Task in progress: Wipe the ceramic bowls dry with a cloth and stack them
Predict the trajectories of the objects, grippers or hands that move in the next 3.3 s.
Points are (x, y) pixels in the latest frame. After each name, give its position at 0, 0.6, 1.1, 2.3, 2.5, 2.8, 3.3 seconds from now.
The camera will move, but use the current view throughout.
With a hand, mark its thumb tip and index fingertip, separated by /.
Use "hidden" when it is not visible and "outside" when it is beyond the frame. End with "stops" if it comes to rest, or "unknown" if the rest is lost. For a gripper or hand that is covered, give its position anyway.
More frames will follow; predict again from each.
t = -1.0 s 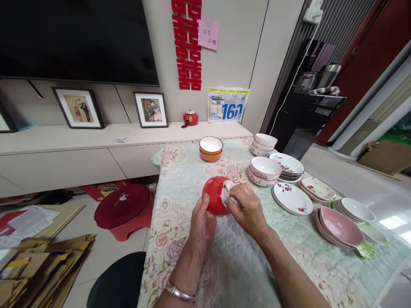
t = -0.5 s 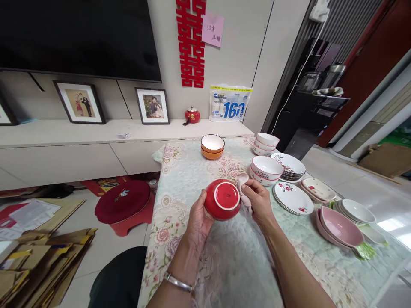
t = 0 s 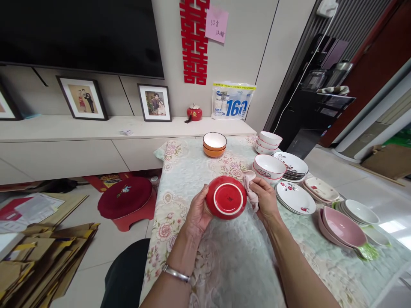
red ceramic bowl: (226, 198) (226, 206) (225, 212) (225, 213) (225, 213) (225, 212) (227, 192)
pale pink cloth: (250, 189) (253, 207) (257, 215) (257, 215) (257, 215) (257, 214) (256, 207)
left hand: (210, 186)/(213, 184) (213, 189)/(216, 190) (215, 192)/(216, 195) (215, 192)/(217, 195) (215, 191)/(216, 196) (215, 191)/(216, 195) (206, 187)/(213, 178)
right hand: (248, 182)/(249, 182) (241, 191)/(244, 198) (242, 203)/(239, 203) (243, 203)/(241, 205) (243, 204)/(240, 204) (242, 201)/(241, 201) (248, 190)/(249, 196)

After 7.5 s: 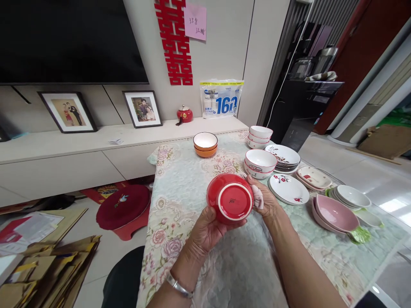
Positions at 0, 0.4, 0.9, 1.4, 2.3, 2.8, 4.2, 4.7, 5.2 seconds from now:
red ceramic bowl: (230, 199) (227, 195) (226, 197) (226, 197) (226, 198) (227, 199) (217, 198) (235, 207) (231, 200)
pale pink cloth: (258, 197) (255, 196) (256, 198) (256, 199) (257, 199) (256, 200) (245, 200) (259, 198) (259, 197)
left hand: (214, 207)/(226, 197) (208, 204)/(224, 194) (208, 210)/(223, 193) (209, 212)/(223, 192) (209, 216)/(223, 193) (209, 218)/(223, 194) (194, 198)/(208, 187) (222, 213)/(228, 193) (223, 222)/(227, 193)
right hand: (245, 178)/(242, 177) (243, 176)/(239, 177) (244, 177)/(240, 176) (244, 177)/(242, 178) (243, 178)/(243, 179) (243, 179)/(243, 180) (234, 180)/(231, 183) (245, 180)/(245, 181) (244, 177)/(242, 178)

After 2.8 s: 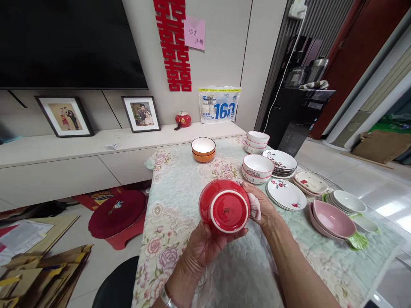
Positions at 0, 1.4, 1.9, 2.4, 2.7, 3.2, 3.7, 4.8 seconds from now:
red ceramic bowl: (225, 205) (215, 205) (233, 214) (229, 206) (228, 208) (226, 207) (227, 211) (228, 212)
pale pink cloth: (254, 206) (244, 206) (257, 205) (257, 204) (257, 205) (256, 204) (258, 208) (259, 207)
left hand: (207, 226)/(221, 201) (192, 205)/(206, 193) (220, 221)/(226, 199) (221, 230)/(225, 200) (212, 224)/(217, 199) (212, 224)/(218, 197) (216, 240)/(222, 209) (219, 239)/(224, 204)
right hand: (241, 185)/(241, 186) (232, 186)/(229, 189) (243, 186)/(243, 187) (242, 183)/(240, 184) (244, 183)/(242, 184) (242, 184)/(238, 183) (244, 186)/(237, 180) (242, 186)/(240, 184)

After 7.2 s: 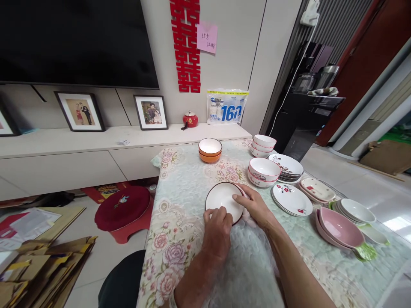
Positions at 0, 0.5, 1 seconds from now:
red ceramic bowl: (224, 202) (232, 197) (234, 193)
left hand: (226, 220)/(231, 227) (226, 210)/(212, 192) (220, 203)/(213, 196)
right hand: (236, 194)/(232, 185) (244, 196)/(239, 185) (244, 195)/(241, 185)

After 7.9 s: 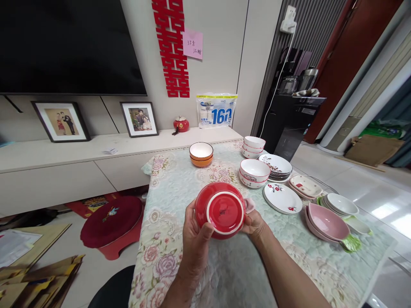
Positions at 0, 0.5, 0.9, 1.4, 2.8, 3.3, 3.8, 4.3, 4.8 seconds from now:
pale pink cloth: (250, 205) (250, 205) (252, 206) (251, 205) (243, 196) (244, 194) (244, 193) (250, 191) (253, 192)
left hand: (211, 222)/(203, 198) (212, 224)/(203, 198) (215, 225)/(204, 197) (214, 225)/(204, 199) (196, 211)/(201, 200) (211, 223)/(215, 203) (199, 224)/(206, 204) (219, 242)/(221, 209) (218, 249)/(219, 215)

